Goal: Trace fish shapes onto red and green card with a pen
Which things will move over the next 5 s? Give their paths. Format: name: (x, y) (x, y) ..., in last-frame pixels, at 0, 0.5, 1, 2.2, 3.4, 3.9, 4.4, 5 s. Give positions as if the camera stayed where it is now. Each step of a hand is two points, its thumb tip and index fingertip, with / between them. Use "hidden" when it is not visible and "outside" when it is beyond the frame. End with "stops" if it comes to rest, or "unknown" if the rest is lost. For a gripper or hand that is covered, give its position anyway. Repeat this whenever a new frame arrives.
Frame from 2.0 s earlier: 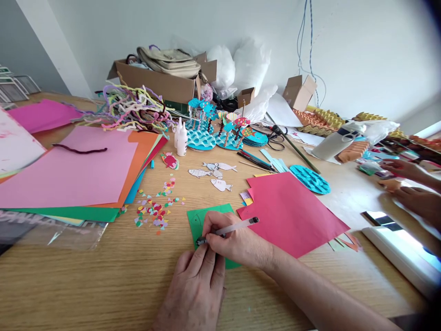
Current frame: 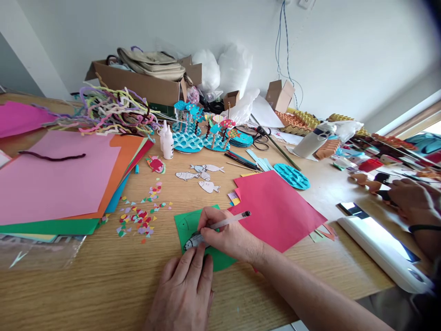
clear pen with black ends: (222, 223) (222, 227) (225, 224) (232, 220) (239, 243) (236, 250) (242, 251) (257, 233)
pale blue paper fish template: (195, 241) (193, 243) (195, 240) (201, 240) (204, 242) (205, 246) (205, 243) (182, 199)
left hand: (212, 277)/(211, 257) (211, 279)/(211, 256) (212, 279)/(211, 257) (208, 279)/(211, 258) (201, 277)/(211, 257) (184, 250)/(194, 239) (186, 238)/(195, 226) (178, 205)/(172, 188)
right hand: (205, 235)/(202, 234) (205, 237)/(201, 236) (208, 235)/(205, 233) (216, 229)/(214, 229) (217, 233)/(210, 230) (219, 245)/(215, 238) (222, 242)/(220, 236) (238, 217)/(236, 219)

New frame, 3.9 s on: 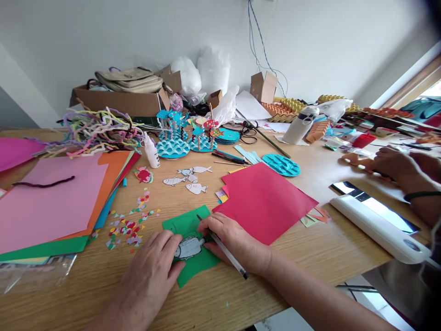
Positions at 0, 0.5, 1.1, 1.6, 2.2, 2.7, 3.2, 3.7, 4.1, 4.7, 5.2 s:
clear pen with black ends: (223, 246) (226, 246) (238, 227) (233, 236) (223, 239) (229, 243) (248, 246) (212, 257) (207, 260) (207, 260) (211, 264)
pale blue paper fish template: (189, 247) (185, 244) (154, 205) (159, 182) (179, 171) (184, 167) (179, 169) stops
left hand: (173, 254)/(183, 243) (171, 242)/(180, 229) (152, 212)/(150, 197) (153, 187)/(150, 186) (177, 169)/(176, 168) (179, 177)/(181, 176) (159, 258)/(169, 270) (158, 268)/(177, 275) (162, 270)/(176, 278) (165, 272)/(176, 278) (167, 272)/(174, 277)
right hand: (206, 244)/(200, 238) (207, 241)/(203, 235) (219, 214)/(217, 216) (215, 222)/(211, 226) (212, 232)/(206, 237) (213, 230)/(208, 236) (214, 235)/(213, 235) (191, 249)/(188, 253) (190, 251)/(183, 254) (190, 252)/(182, 254) (195, 259)/(188, 261)

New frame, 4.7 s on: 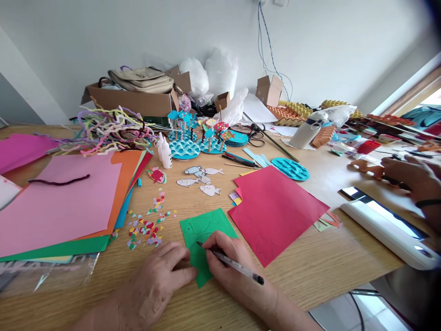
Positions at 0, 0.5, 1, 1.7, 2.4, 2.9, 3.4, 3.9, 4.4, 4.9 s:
right hand: (211, 254)/(204, 256) (217, 261)/(212, 263) (214, 253)/(209, 257) (214, 256)/(208, 259) (214, 254)/(209, 257) (214, 254)/(209, 259) (216, 254)/(211, 259) (214, 256)/(209, 259) (218, 259)/(214, 263) (213, 255)/(209, 260)

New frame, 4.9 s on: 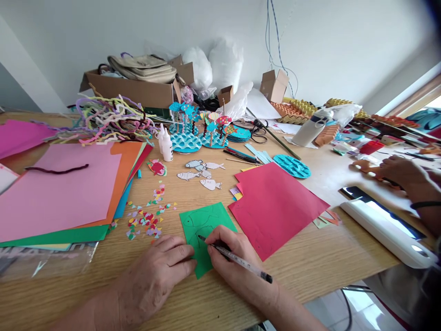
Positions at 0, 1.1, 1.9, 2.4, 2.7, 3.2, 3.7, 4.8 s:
left hand: (186, 263)/(201, 269) (183, 262)/(201, 270) (183, 278)/(201, 267) (184, 276)/(201, 267) (184, 274)/(201, 266) (187, 273)/(201, 264) (184, 273)/(200, 265) (184, 275)/(200, 268)
right hand: (212, 247)/(208, 252) (219, 254)/(213, 257) (214, 254)/(205, 256) stops

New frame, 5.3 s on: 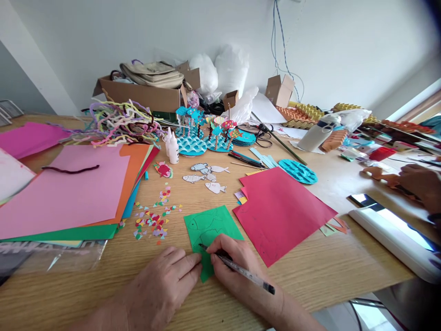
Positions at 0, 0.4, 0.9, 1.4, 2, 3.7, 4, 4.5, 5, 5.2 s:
clear pen with black ends: (236, 268) (237, 267) (237, 266) (239, 266) (236, 268) (252, 278) (268, 264) (247, 267) (240, 268) (239, 268)
left hand: (189, 276)/(204, 271) (190, 275)/(204, 270) (191, 275)/(206, 270) (189, 275)/(204, 270) (189, 273)/(206, 268) (205, 285)/(213, 281) (209, 283)/(216, 275) (202, 282)/(214, 269) (208, 278)/(216, 268) (207, 278)/(216, 267)
right hand: (218, 256)/(210, 260) (218, 256)/(209, 260) (217, 255)/(209, 260) (219, 257)/(211, 259) (218, 257)/(209, 258) (251, 284)/(240, 281) (242, 247)/(237, 252) (227, 255)/(219, 256) (222, 256)/(211, 254) (222, 254)/(211, 254)

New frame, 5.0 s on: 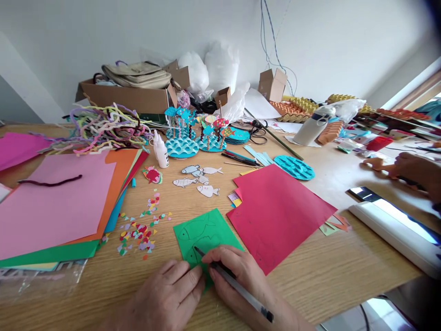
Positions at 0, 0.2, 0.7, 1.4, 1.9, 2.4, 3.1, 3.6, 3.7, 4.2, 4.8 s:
clear pen with black ends: (233, 281) (232, 282) (233, 281) (232, 281) (232, 282) (233, 281) (238, 278) (241, 275) (243, 275) (245, 273) (235, 282)
right hand: (213, 269)/(201, 267) (213, 267)/(201, 267) (213, 269)/(201, 268) (211, 269)/(201, 268) (212, 268)/(200, 266) (213, 269)/(201, 265) (218, 263)/(208, 261) (222, 260)/(212, 255) (222, 258)/(212, 254) (226, 258)/(215, 254) (216, 271)/(205, 264)

